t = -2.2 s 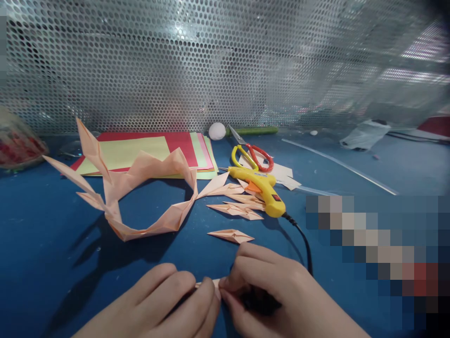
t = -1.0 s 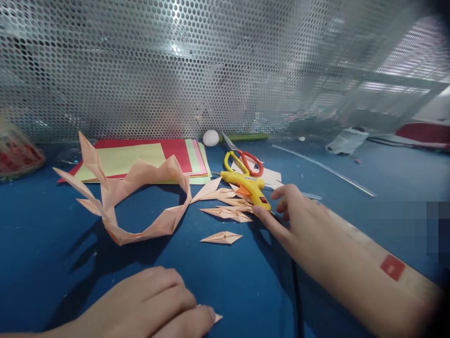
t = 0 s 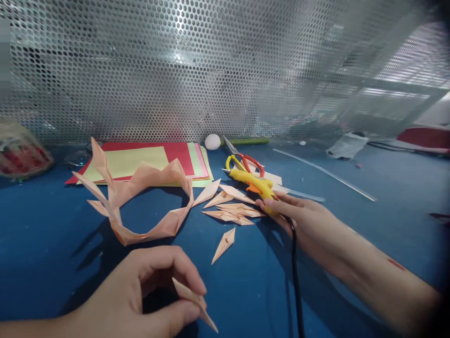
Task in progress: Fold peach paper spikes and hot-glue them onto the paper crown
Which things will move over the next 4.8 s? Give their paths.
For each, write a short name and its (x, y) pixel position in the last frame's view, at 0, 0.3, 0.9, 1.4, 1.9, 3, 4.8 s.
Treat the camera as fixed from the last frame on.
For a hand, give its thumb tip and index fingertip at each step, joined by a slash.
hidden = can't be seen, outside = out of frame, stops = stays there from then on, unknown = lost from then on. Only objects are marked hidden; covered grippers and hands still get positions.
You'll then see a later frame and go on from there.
yellow hot glue gun: (257, 185) (261, 177) (278, 172) (301, 172) (312, 175) (253, 235) (254, 243)
folded peach paper spike: (195, 302) (194, 297) (192, 289) (192, 276) (191, 261) (194, 272) (193, 270)
left hand: (198, 298)/(194, 291) (206, 297)/(195, 279) (204, 274)/(202, 261) (202, 259)/(208, 254) (197, 246)/(202, 239) (198, 259)/(206, 247) (200, 256)/(205, 246)
right hand: (259, 199)/(263, 191) (264, 203)/(266, 187) (272, 182)/(269, 190) (279, 193)/(284, 190) (292, 200)/(295, 200) (250, 241)/(251, 241) (251, 244)/(251, 244)

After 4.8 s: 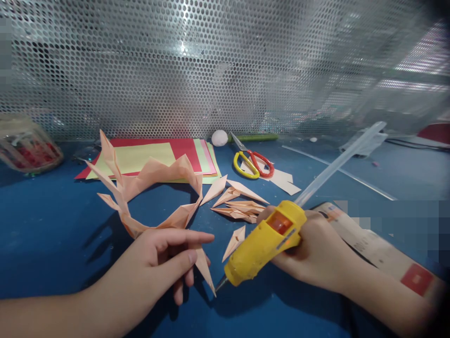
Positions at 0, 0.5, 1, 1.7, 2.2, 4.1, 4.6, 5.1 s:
yellow hot glue gun: (267, 241) (266, 242) (261, 235) (261, 231) (261, 229) (275, 242) (276, 231) (277, 221)
folded peach paper spike: (203, 267) (205, 265) (208, 265) (202, 253) (204, 260) (202, 262) (203, 260) (200, 261)
left hand: (211, 253)/(215, 243) (212, 254)/(216, 244) (213, 256)/(218, 245) (208, 244)/(210, 236) (211, 249)/(205, 225) (211, 243)/(192, 245) (210, 240)/(189, 248) (209, 233)/(193, 239)
right hand: (262, 242)/(261, 242) (267, 247)/(278, 257) (266, 243)/(280, 255) (266, 240)/(279, 251) (264, 239)/(278, 250) (269, 239)/(269, 245) unknown

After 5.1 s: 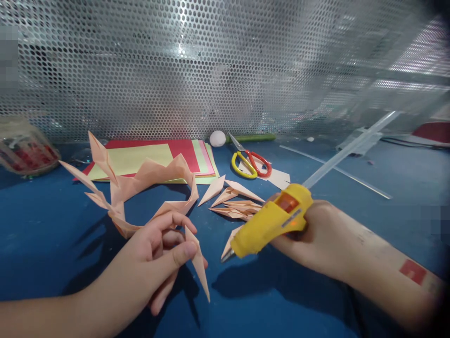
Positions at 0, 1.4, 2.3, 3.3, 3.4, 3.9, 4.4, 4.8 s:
peach paper crown: (150, 195) (150, 195) (164, 207) stops
yellow hot glue gun: (274, 220) (268, 181) stops
folded peach paper spike: (198, 260) hidden (165, 226) (174, 232) (174, 231) hidden hidden hidden
left hand: (207, 233)/(191, 239) (107, 191)/(151, 168) (145, 236)/(170, 240) (150, 246)/(178, 255) (154, 244)/(175, 257) (146, 258)/(170, 254) (139, 253)/(162, 265) (138, 257)/(164, 264)
right hand: (270, 225)/(293, 240) (224, 231)/(200, 202) (186, 247)/(181, 217) (185, 242)/(179, 220) (185, 243)/(178, 220) (187, 242)/(178, 218) (188, 244)/(177, 217) (188, 246)/(173, 216)

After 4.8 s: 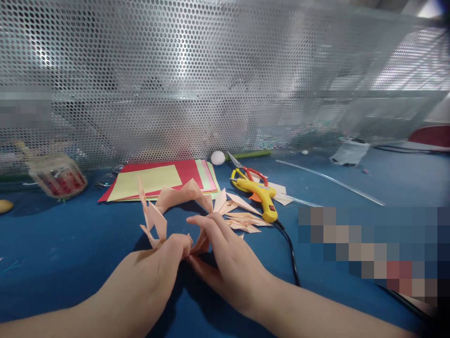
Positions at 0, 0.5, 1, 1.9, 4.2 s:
right hand: (198, 253)/(185, 226) (199, 253)/(186, 223) (198, 254)/(185, 224) (199, 256)/(183, 223) (195, 254)/(191, 267)

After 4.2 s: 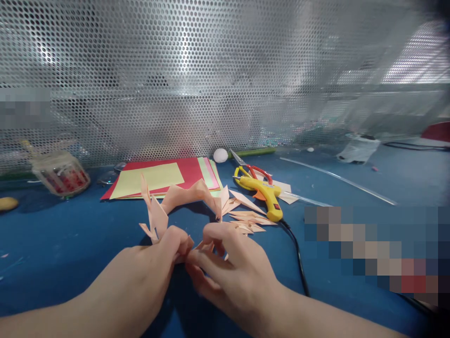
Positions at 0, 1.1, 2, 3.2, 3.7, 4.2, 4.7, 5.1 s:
peach paper crown: (186, 218) (185, 220) (184, 218) (184, 219) (184, 217) (185, 216) (172, 225) (171, 224)
folded peach paper spike: hidden (186, 251) (187, 251) (182, 251) (183, 247) (186, 242) (185, 256) (177, 250)
left hand: (163, 253)/(181, 257) (165, 261)/(177, 261) (180, 253)/(186, 267) (179, 246)/(178, 268) (178, 245)/(179, 258) (172, 244)/(191, 244) (196, 328)/(202, 300) (214, 322)/(221, 320)
right hand: (197, 252)/(194, 265) (209, 255)/(199, 262) (199, 251)/(198, 254) (196, 251)/(198, 258) (197, 250)/(198, 257) (202, 250)/(199, 248) (204, 259)/(190, 245) (207, 247)/(191, 213)

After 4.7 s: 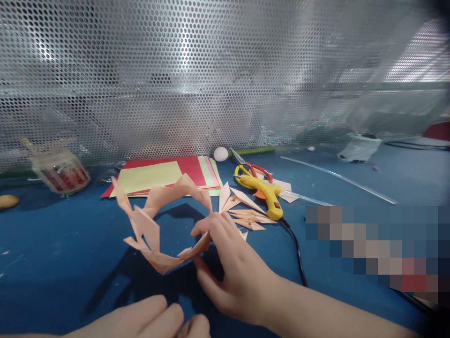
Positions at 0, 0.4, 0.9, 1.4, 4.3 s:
peach paper crown: (172, 223) (171, 222) (166, 215) stops
yellow hot glue gun: (265, 192) (265, 192) (265, 192) (265, 192) (282, 179)
folded peach paper spike: (185, 253) (177, 247) (163, 238) stops
left hand: (196, 324)/(202, 297) (214, 319)/(221, 316) (197, 303)/(214, 274) (194, 304)/(218, 290) unknown
right hand: (204, 257)/(190, 243) (208, 245)/(191, 211) (243, 199)/(239, 195) (223, 213)/(219, 202) (275, 184)/(275, 182)

